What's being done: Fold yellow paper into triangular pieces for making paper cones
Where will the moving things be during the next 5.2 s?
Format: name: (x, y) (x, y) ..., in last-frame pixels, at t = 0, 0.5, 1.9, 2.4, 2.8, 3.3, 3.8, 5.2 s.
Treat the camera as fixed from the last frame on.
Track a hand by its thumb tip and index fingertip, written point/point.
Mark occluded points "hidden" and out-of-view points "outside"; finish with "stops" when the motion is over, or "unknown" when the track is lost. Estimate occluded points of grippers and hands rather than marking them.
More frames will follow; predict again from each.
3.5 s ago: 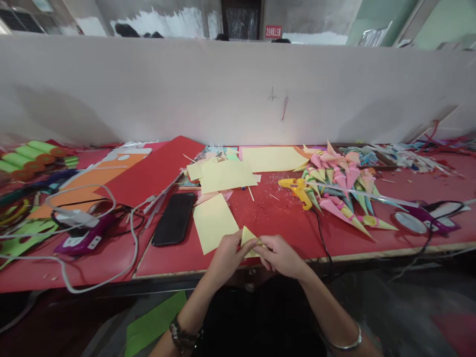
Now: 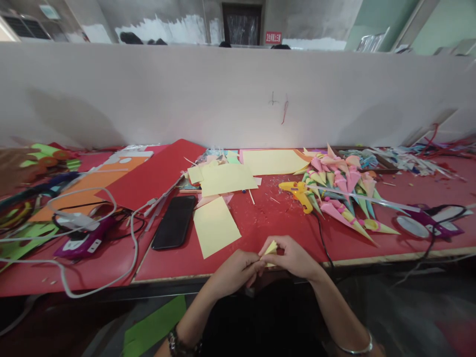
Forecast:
small folded yellow paper triangle: (271, 251) (269, 253) (247, 205) stops
yellow paper sheet: (216, 226) (216, 226) (215, 224) (224, 249) (251, 242) (291, 232) (272, 237) (261, 234)
left hand: (267, 262)/(261, 281) (262, 259)/(255, 277) (225, 253)/(225, 236) (216, 274)/(225, 266) (242, 242)/(240, 256) (277, 251)/(270, 224) (260, 249)/(256, 221) (262, 253)/(256, 223)
right hand: (262, 258)/(262, 258) (269, 228)/(271, 250) (264, 222)/(260, 224) (274, 233)/(271, 221) (270, 250)/(262, 249) (303, 236)/(305, 218) (285, 243)/(276, 235) (258, 230)/(263, 231)

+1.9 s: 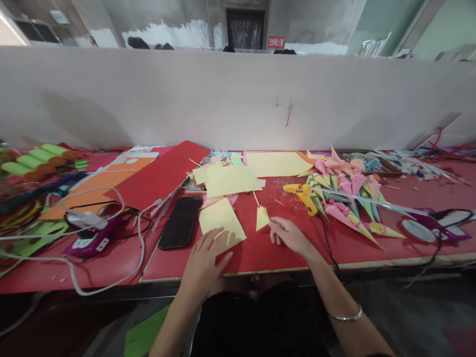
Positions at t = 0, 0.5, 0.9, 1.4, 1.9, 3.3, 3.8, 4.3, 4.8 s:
yellow paper sheet: (222, 224) (230, 249) (259, 242) (296, 234) (278, 238) (267, 235) stops
left hand: (231, 253)/(230, 236) (221, 274)/(230, 266) (249, 242)/(247, 256) (282, 252)/(275, 226) (265, 250)/(261, 222) (267, 254)/(260, 224) (268, 256)/(260, 224) (268, 262)/(260, 228) (266, 261)/(262, 234)
right hand: (269, 223)/(265, 225) (279, 234)/(275, 222) (276, 251)/(267, 250) (308, 238)/(310, 219) (290, 244)/(280, 236) (262, 231)/(267, 232) stops

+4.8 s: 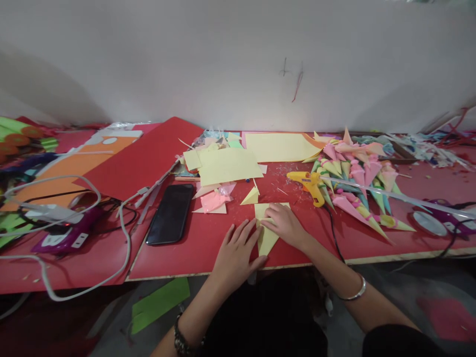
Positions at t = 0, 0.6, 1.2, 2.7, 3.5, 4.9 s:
yellow paper sheet: (268, 230) (268, 225) (270, 225) (264, 234) (269, 250) (267, 239)
left hand: (266, 255)/(262, 226) (262, 262)/(266, 231) (258, 264)/(265, 230) (271, 274)/(274, 243) (252, 264)/(264, 256) (239, 249)/(251, 233)
right hand: (260, 221)/(267, 222) (271, 227)/(265, 225) (283, 251)/(271, 243) (279, 268)/(272, 241) (283, 264)/(269, 249) (278, 248)/(283, 254)

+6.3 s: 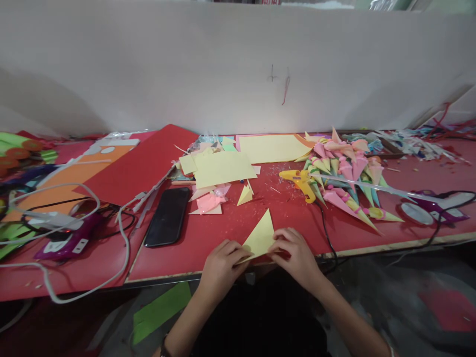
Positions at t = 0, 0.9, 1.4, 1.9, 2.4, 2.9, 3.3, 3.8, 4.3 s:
left hand: (249, 257)/(250, 256) (248, 258)/(264, 250) (238, 262)/(257, 248) (221, 260)/(242, 250) (223, 260)/(240, 251) (226, 264)/(241, 250) (234, 251)/(237, 225) (252, 241)/(257, 232) (255, 240)/(259, 225)
right hand: (271, 253)/(270, 253) (269, 238)/(277, 247) (268, 238)/(277, 246) (264, 249)/(253, 239) (280, 256)/(270, 246) (275, 242)/(266, 226) (265, 240)/(254, 240) (278, 225)/(267, 233) (272, 225)/(268, 222)

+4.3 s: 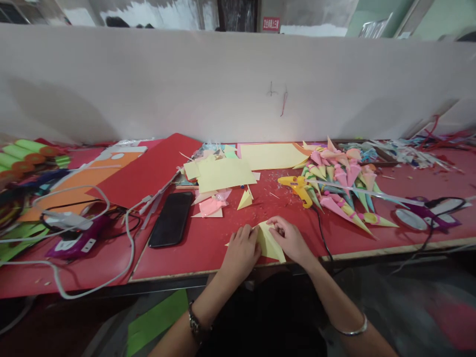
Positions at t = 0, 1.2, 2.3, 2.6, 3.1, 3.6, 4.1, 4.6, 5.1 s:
yellow paper sheet: (269, 243) (262, 244) (266, 245) (255, 248) (252, 240) (254, 238) (259, 243) (262, 251) (259, 237)
yellow paper strip: hidden (275, 242) (297, 235) (262, 228) (218, 195) (213, 200) (207, 205) stops
left hand: (255, 243)/(259, 228) (258, 242)/(260, 225) (258, 239)/(259, 223) (259, 233)/(257, 241) (217, 195)/(214, 202) unknown
right hand: (272, 229)/(267, 225) (276, 241)/(271, 239) (303, 240)/(295, 238) (269, 232)/(262, 231) (261, 252)/(260, 223) (268, 245)/(259, 225) (268, 242)/(265, 246) (283, 256)/(269, 253) (274, 243)/(275, 252)

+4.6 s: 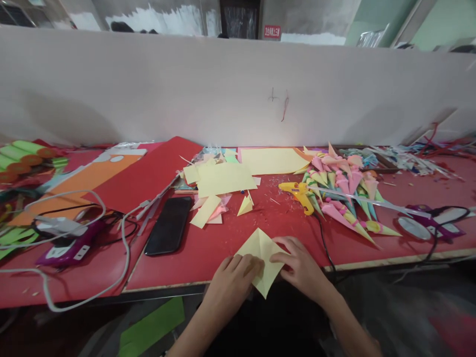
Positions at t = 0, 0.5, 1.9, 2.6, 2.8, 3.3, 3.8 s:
yellow paper sheet: (262, 260) (259, 245) (258, 245) (257, 244) (257, 244) (256, 242) (259, 245)
left hand: (246, 275)/(261, 262) (247, 256)/(251, 258) (241, 247)/(236, 258) (239, 254)/(245, 241) (238, 254)/(249, 241) (237, 255)/(250, 239) (233, 256)/(246, 239)
right hand: (284, 265)/(269, 262) (275, 251)/(276, 261) (273, 241)/(280, 252) (274, 239)/(279, 249) (272, 240)/(274, 241) (252, 283)/(245, 257) (287, 273)/(278, 254)

